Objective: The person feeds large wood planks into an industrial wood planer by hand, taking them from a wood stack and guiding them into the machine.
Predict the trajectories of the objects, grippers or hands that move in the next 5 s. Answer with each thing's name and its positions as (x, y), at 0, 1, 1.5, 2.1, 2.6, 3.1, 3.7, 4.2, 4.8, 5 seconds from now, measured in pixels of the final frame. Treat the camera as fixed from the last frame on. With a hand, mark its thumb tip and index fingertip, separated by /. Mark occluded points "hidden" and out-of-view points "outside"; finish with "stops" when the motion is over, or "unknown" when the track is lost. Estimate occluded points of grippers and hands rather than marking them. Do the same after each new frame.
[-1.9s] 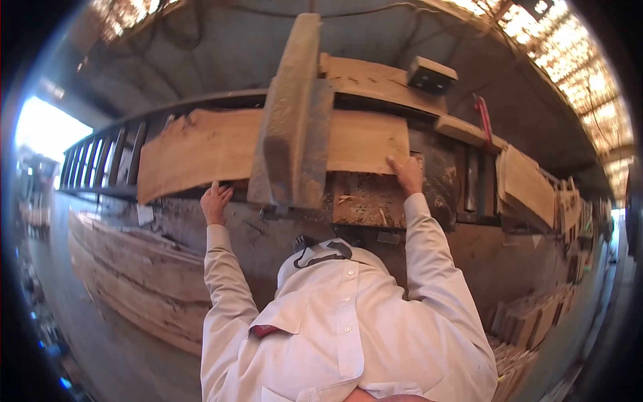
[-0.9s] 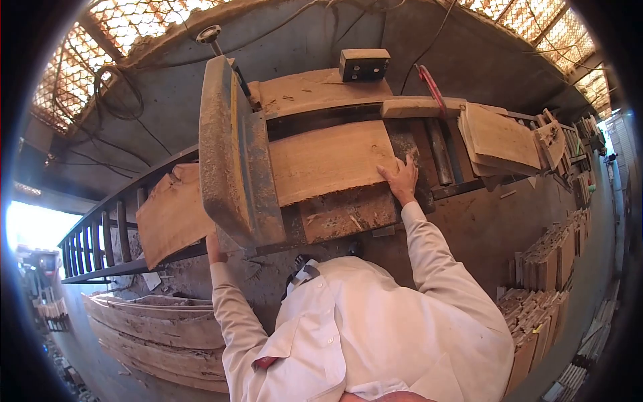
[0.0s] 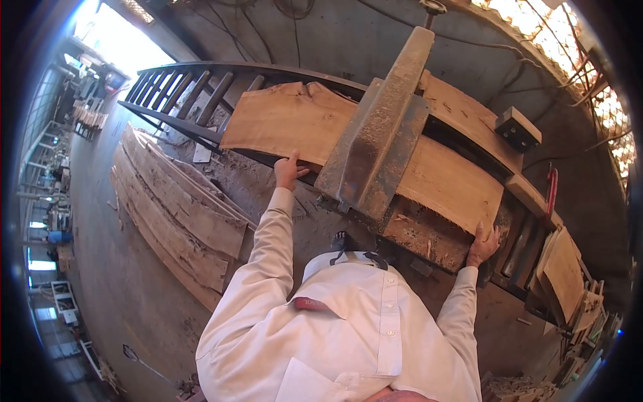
live-edge wood plank with a dark knot: (296, 123) (289, 125) (292, 123) (305, 124) (304, 126) (295, 127) (300, 123) (308, 122) (312, 122) (303, 124)

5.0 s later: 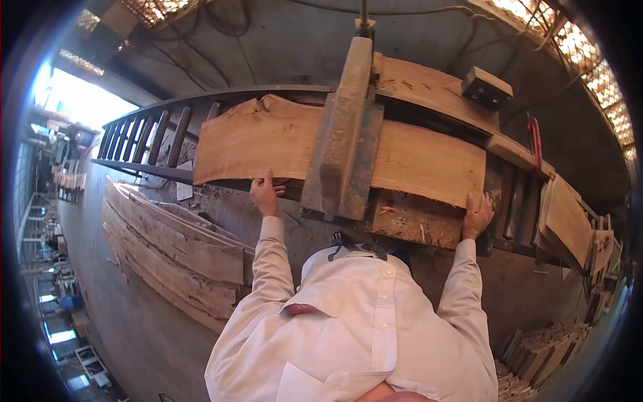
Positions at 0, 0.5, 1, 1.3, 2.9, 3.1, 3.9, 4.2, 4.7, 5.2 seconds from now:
live-edge wood plank with a dark knot: (263, 143) (262, 142) (255, 146) (257, 145) (357, 199) (381, 204) (441, 195) (447, 180) (442, 184) (449, 188)
left hand: (268, 170)/(270, 178) (267, 169)/(269, 178) (267, 170)/(270, 179) (276, 168)/(280, 175) (320, 227)/(325, 221) (353, 240)/(357, 233) (412, 228)/(413, 223) (405, 206)/(406, 204) stops
right hand: (470, 195)/(483, 193) (469, 194)/(482, 192) (477, 198)/(485, 195) (457, 218)/(454, 211) (578, 255)/(574, 251) (520, 239)/(516, 232) (490, 230)/(485, 222) (492, 216)/(489, 209) (492, 218)/(494, 213) (478, 227)/(497, 211)

